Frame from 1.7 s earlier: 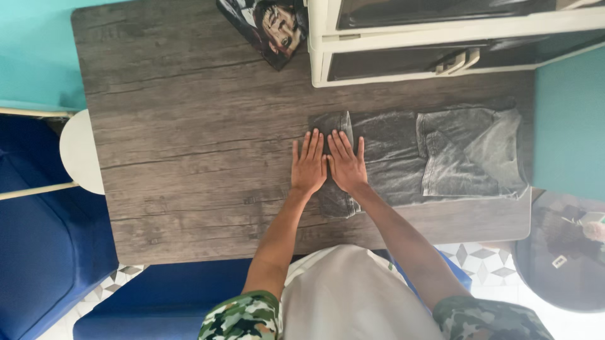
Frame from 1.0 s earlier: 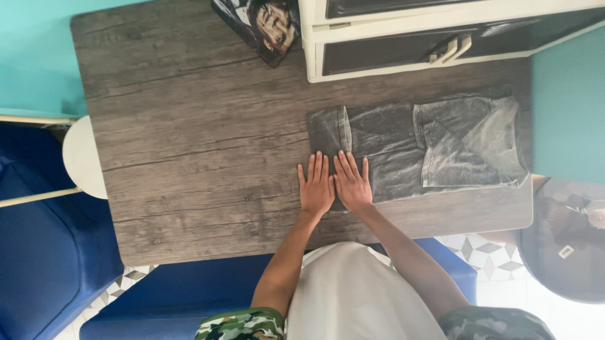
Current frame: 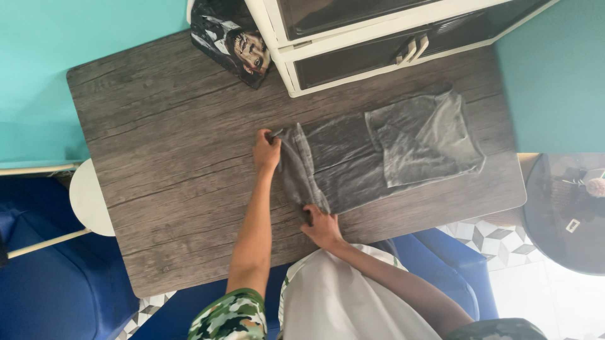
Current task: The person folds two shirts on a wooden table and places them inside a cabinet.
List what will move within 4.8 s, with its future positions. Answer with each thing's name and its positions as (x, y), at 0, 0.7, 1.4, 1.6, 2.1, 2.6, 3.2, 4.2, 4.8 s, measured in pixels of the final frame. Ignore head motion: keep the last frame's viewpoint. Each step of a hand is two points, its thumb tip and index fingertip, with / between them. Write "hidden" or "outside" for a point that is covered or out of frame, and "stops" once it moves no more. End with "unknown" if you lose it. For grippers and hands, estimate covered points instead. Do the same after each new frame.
gray T-shirt: (380, 153) (397, 151) (403, 146) (405, 146) (414, 141) stops
left hand: (278, 136)/(270, 130) (354, 117)/(356, 113) (362, 116)/(358, 102) (359, 112)/(354, 95) (347, 143)/(338, 125) (353, 140)/(331, 119) (358, 152)/(346, 134) (369, 176)/(356, 159) (356, 181)/(339, 165)
right hand: (305, 226)/(307, 209) (381, 196)/(376, 190) (382, 193)/(382, 190) (390, 195)/(392, 190) (356, 148)/(355, 128) (359, 128)/(359, 106) (361, 150)/(358, 131) (369, 173)/(364, 155) (371, 174)/(365, 155)

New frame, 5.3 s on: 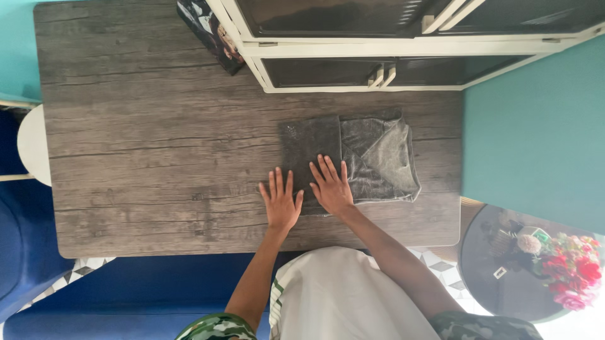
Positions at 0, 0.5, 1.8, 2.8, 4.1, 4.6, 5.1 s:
gray T-shirt: (348, 162) (348, 162) (348, 162) (300, 172) (322, 166) (340, 167) (342, 165)
left hand: (302, 192)/(291, 173) (300, 173)/(289, 154) (308, 197)/(303, 175) (261, 136)/(251, 126) (371, 120)/(372, 115) (374, 113)/(381, 105) (368, 114)/(371, 111)
right hand: (311, 185)/(312, 164) (324, 188)/(330, 167) (322, 186)/(324, 165) (302, 134)/(312, 129) (375, 204)/(381, 204) (380, 203)/(387, 201) (381, 202)/(385, 203)

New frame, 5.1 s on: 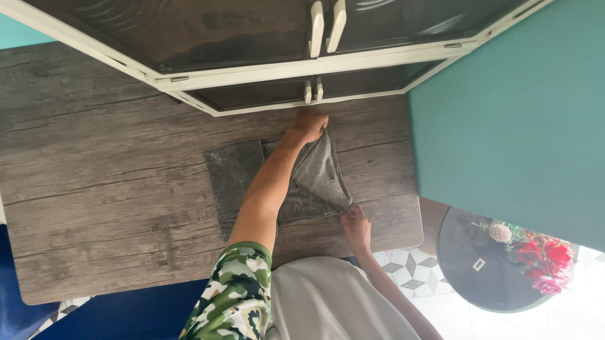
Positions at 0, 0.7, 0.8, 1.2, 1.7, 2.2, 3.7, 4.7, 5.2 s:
gray T-shirt: (281, 183) (243, 194) (238, 194) (242, 195) (239, 196) (252, 189) (292, 164) (294, 165) (304, 170)
left hand: (321, 129)/(324, 126) (228, 145)/(235, 141) (212, 150)/(219, 147) (217, 155)/(215, 146) (219, 160)/(219, 153) (261, 231)/(244, 231) (247, 161)/(231, 155) (252, 165)/(236, 154) (293, 181)/(267, 160)
right hand: (342, 213)/(347, 213) (242, 257)/(247, 251) (227, 258)/(230, 254) (221, 250)/(218, 242) (264, 172)/(269, 158) (273, 156)/(278, 144) (327, 134)/(333, 122) (328, 134)/(333, 124) (296, 179)/(296, 159)

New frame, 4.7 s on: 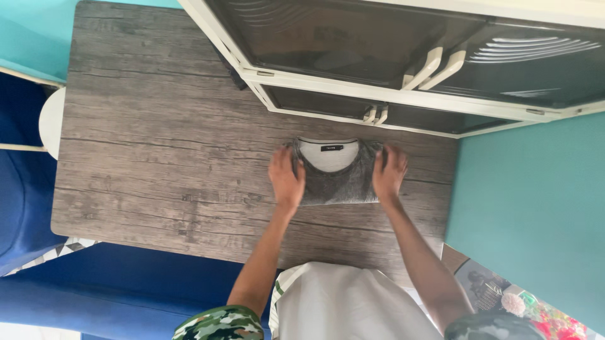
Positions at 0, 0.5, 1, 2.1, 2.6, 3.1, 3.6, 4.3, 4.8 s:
gray T-shirt: (337, 173) (344, 180) (344, 180) (344, 180) (344, 180) (344, 180) (343, 182) (346, 183) (349, 183)
left hand: (300, 163)/(288, 148) (333, 189)/(313, 162) (325, 190)/(309, 166) (319, 187)/(306, 166) (345, 209)/(334, 179) (353, 195)/(343, 177) (375, 160)/(370, 156) (368, 153)/(368, 151) (295, 146)/(287, 144)
right hand: (379, 153)/(385, 145) (335, 187)/(340, 167) (348, 198)/(356, 179) (365, 195)/(373, 176) (352, 207)/(356, 187) (396, 187)/(403, 171) (396, 158)/(398, 157) (398, 162)/(400, 159) (379, 163)/(384, 152)

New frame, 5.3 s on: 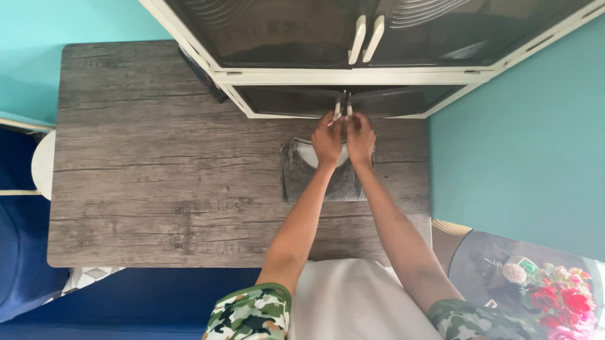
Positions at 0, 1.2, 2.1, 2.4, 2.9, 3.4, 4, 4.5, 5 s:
gray T-shirt: (323, 172) (323, 172) (329, 169) (322, 170) (311, 145) (297, 122) (284, 53) (271, 52) (276, 58)
dark translucent cabinet door with white handle: (288, 100) (241, 144) (203, 122) stops
dark translucent cabinet door with white handle: (402, 100) (443, 142) (438, 109) stops
left hand: (341, 118)/(333, 111) (244, 189)/(227, 182) (300, 175)/(290, 178) (283, 167)/(286, 167) (267, 138)/(275, 132) (248, 101)/(257, 92) (243, 27)/(235, 10) (240, 23)/outside (269, 28)/(254, 7)
right hand: (348, 117)/(353, 114) (430, 188)/(444, 187) (357, 168)/(364, 164) (359, 162)/(368, 154) (353, 132)/(348, 114) (347, 90)/(340, 77) (330, 29)/(332, 12) (305, 28)/(314, 1) (281, 29)/(287, 5)

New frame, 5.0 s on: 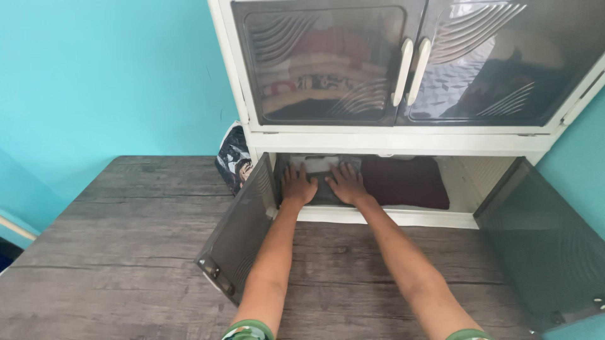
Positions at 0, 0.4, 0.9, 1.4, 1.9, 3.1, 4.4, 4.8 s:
gray T-shirt: (321, 179) (321, 179) (321, 179) (321, 179) (328, 204) (327, 199) (329, 190) (329, 190)
dark translucent cabinet door with white handle: (238, 229) (238, 229) (238, 229) (238, 229) (238, 229) (238, 229) (238, 229) (266, 256)
dark translucent cabinet door with white handle: (544, 246) (544, 246) (544, 246) (544, 246) (544, 246) (544, 246) (544, 246) (604, 279)
left hand: (313, 178)/(301, 162) (310, 188)/(297, 173) (316, 193)/(301, 176) (319, 201)/(304, 187) (314, 200)/(289, 189) (306, 190)/(283, 180) (310, 338)/(308, 316) (255, 305)/(244, 278)
right hand: (325, 179)/(331, 162) (327, 188)/(338, 173) (357, 191)/(367, 179) (358, 202)/(366, 184) (352, 189)/(367, 187) (343, 188)/(352, 174) outside/(448, 317) outside

